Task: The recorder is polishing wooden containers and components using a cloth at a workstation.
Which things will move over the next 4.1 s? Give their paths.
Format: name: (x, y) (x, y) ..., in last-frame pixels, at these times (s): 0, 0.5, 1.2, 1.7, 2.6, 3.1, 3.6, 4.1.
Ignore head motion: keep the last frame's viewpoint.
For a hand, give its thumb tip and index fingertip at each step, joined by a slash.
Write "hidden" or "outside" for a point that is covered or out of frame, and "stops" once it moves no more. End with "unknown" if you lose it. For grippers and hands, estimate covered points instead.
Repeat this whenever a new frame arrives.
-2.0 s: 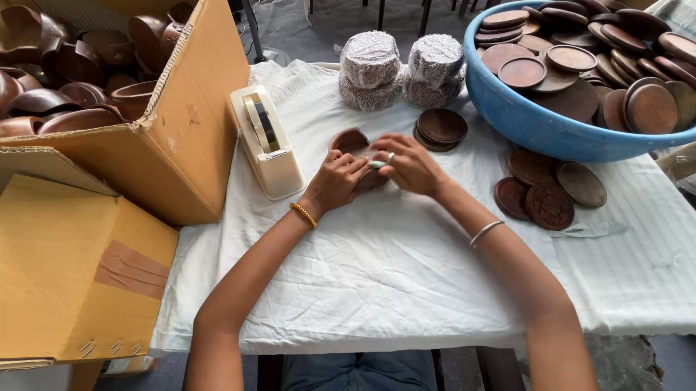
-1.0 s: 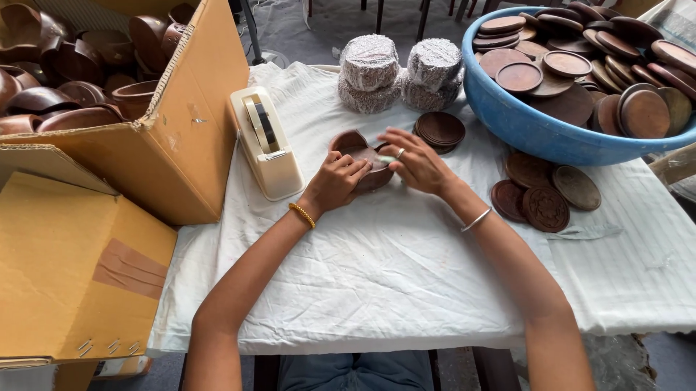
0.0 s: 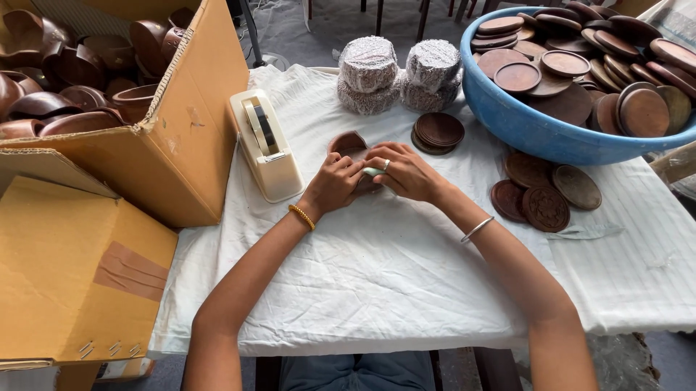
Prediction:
small pale green polishing cloth: (373, 172) (392, 165) (389, 158) (374, 178) (376, 176) (380, 174) (367, 177) (355, 180)
left hand: (363, 190)/(362, 169) (356, 191)/(367, 166) (357, 193)/(367, 165) (367, 191)/(362, 172) (357, 157)/(324, 120) (342, 156)/(326, 131) (355, 164)/(347, 130) (348, 165)/(346, 152)
right hand: (371, 180)/(368, 165) (389, 168)/(381, 158) (394, 170)/(379, 155) (365, 185)/(370, 173) (373, 185)/(373, 168) (379, 178)/(363, 157) (369, 180)/(375, 167) (370, 190)/(352, 176)

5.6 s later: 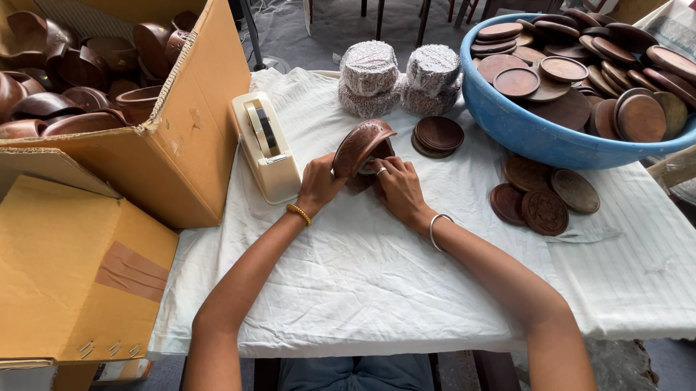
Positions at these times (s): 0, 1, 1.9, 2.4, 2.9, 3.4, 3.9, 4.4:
small pale green polishing cloth: (368, 169) hidden hidden hidden (372, 163) (374, 158) (379, 180) (375, 179)
left hand: (347, 169)/(342, 166) (347, 171)/(343, 167) (347, 172)/(342, 168) (347, 172)/(343, 168) (346, 172)/(343, 168) (352, 167)/(344, 167) (369, 193)/(349, 134) (367, 186)/(347, 145)
right hand: (378, 183)/(372, 162) (377, 180)/(367, 171) (385, 177)/(377, 171) (381, 180)/(373, 174) (382, 180)/(374, 171) (388, 175)/(372, 161) (374, 181)/(366, 170) (369, 182)/(359, 169)

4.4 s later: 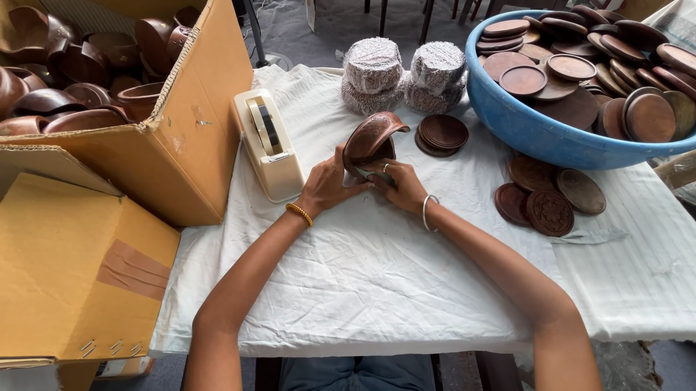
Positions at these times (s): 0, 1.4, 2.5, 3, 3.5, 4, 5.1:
left hand: (369, 185)/(349, 143) (367, 184)/(348, 144) (367, 182)/(347, 142) (368, 183)/(348, 144) (368, 183)/(347, 145) (369, 183)/(350, 146) (359, 171)/(343, 151)
right hand: (371, 180)/(361, 167) (374, 186)/(367, 169) (380, 181)/(368, 168) (380, 181)/(369, 166) (383, 174)/(374, 163) stops

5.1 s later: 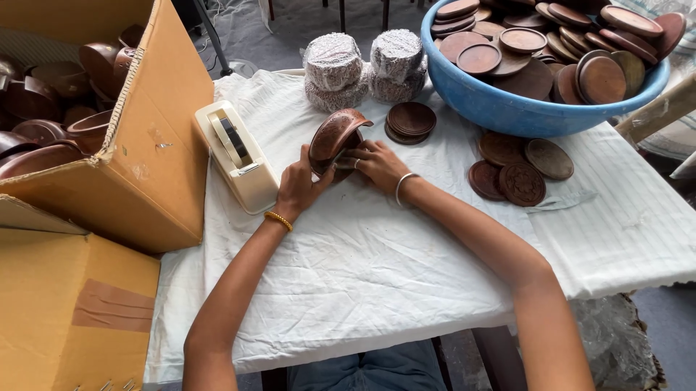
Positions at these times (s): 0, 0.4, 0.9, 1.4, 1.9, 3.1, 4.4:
small pale green polishing cloth: (346, 163) (338, 172) (336, 171) (351, 160) (341, 176) (347, 175) (353, 176)
left hand: (333, 168)/(314, 151) (326, 162)/(313, 145) (324, 161)/(312, 145) (320, 154)/(308, 144) (327, 170)/(299, 127) (319, 156)/(291, 124) (322, 155)/(293, 125)
right hand: (360, 169)/(342, 162) (345, 181)/(328, 166) (346, 180)/(329, 168) (362, 168)/(351, 159) (345, 186)/(331, 173) (345, 176)/(336, 165) (344, 178)/(339, 169)

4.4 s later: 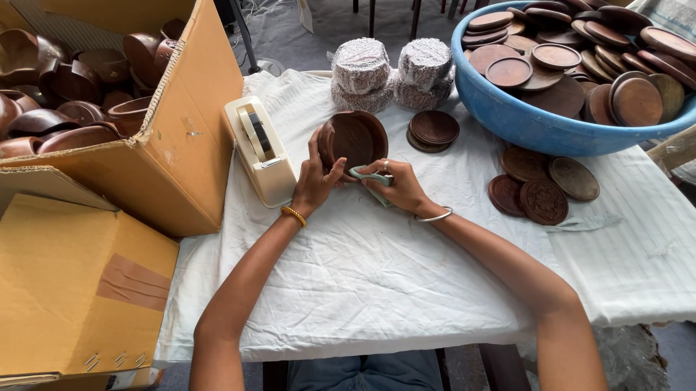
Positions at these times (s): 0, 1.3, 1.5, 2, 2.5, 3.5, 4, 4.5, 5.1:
small pale green polishing cloth: (373, 181) (382, 170) (397, 153) (383, 172) (378, 167) (379, 155) (379, 154) (379, 150) (384, 143)
left hand: (344, 158)/(319, 126) (360, 177)/(325, 120) (359, 176)/(337, 128) (366, 185)/(344, 133) (361, 184)/(342, 134) (359, 184)/(340, 151) stops
right hand: (364, 183)/(360, 173) (376, 164)/(375, 151) (391, 148)/(394, 136) (376, 177)/(366, 162) (373, 177)/(364, 163) (390, 179)/(373, 164) (383, 178)/(372, 165) (388, 171)/(370, 159) (391, 159)/(378, 148)

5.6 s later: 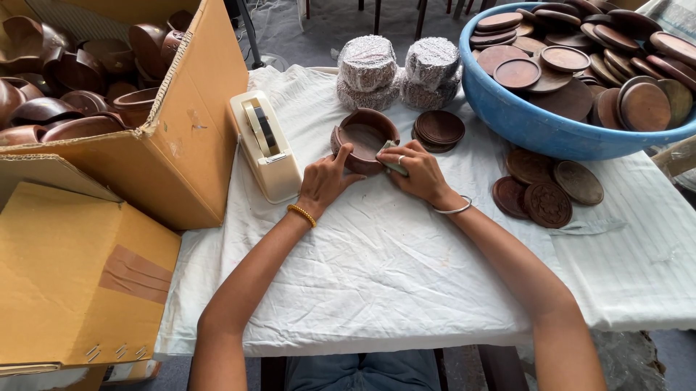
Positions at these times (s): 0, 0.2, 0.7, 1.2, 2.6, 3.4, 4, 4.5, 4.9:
small pale green polishing cloth: (390, 155) (391, 138) (388, 150) (388, 163) (369, 177) (378, 156) (378, 148) (379, 150) (365, 171)
left hand: (365, 180)/(349, 147) (364, 179)/(349, 147) (363, 180)/(349, 147) (368, 179)/(355, 143) (355, 170)/(352, 153) (352, 168)/(348, 162) stops
right hand: (387, 172)/(377, 157) (396, 156)/(385, 143) (392, 171)/(377, 156) (387, 177)/(379, 161) (372, 186)/(367, 169) (385, 167)/(375, 161) (387, 162)/(382, 152) (386, 168)/(374, 158) (378, 178)/(364, 167)

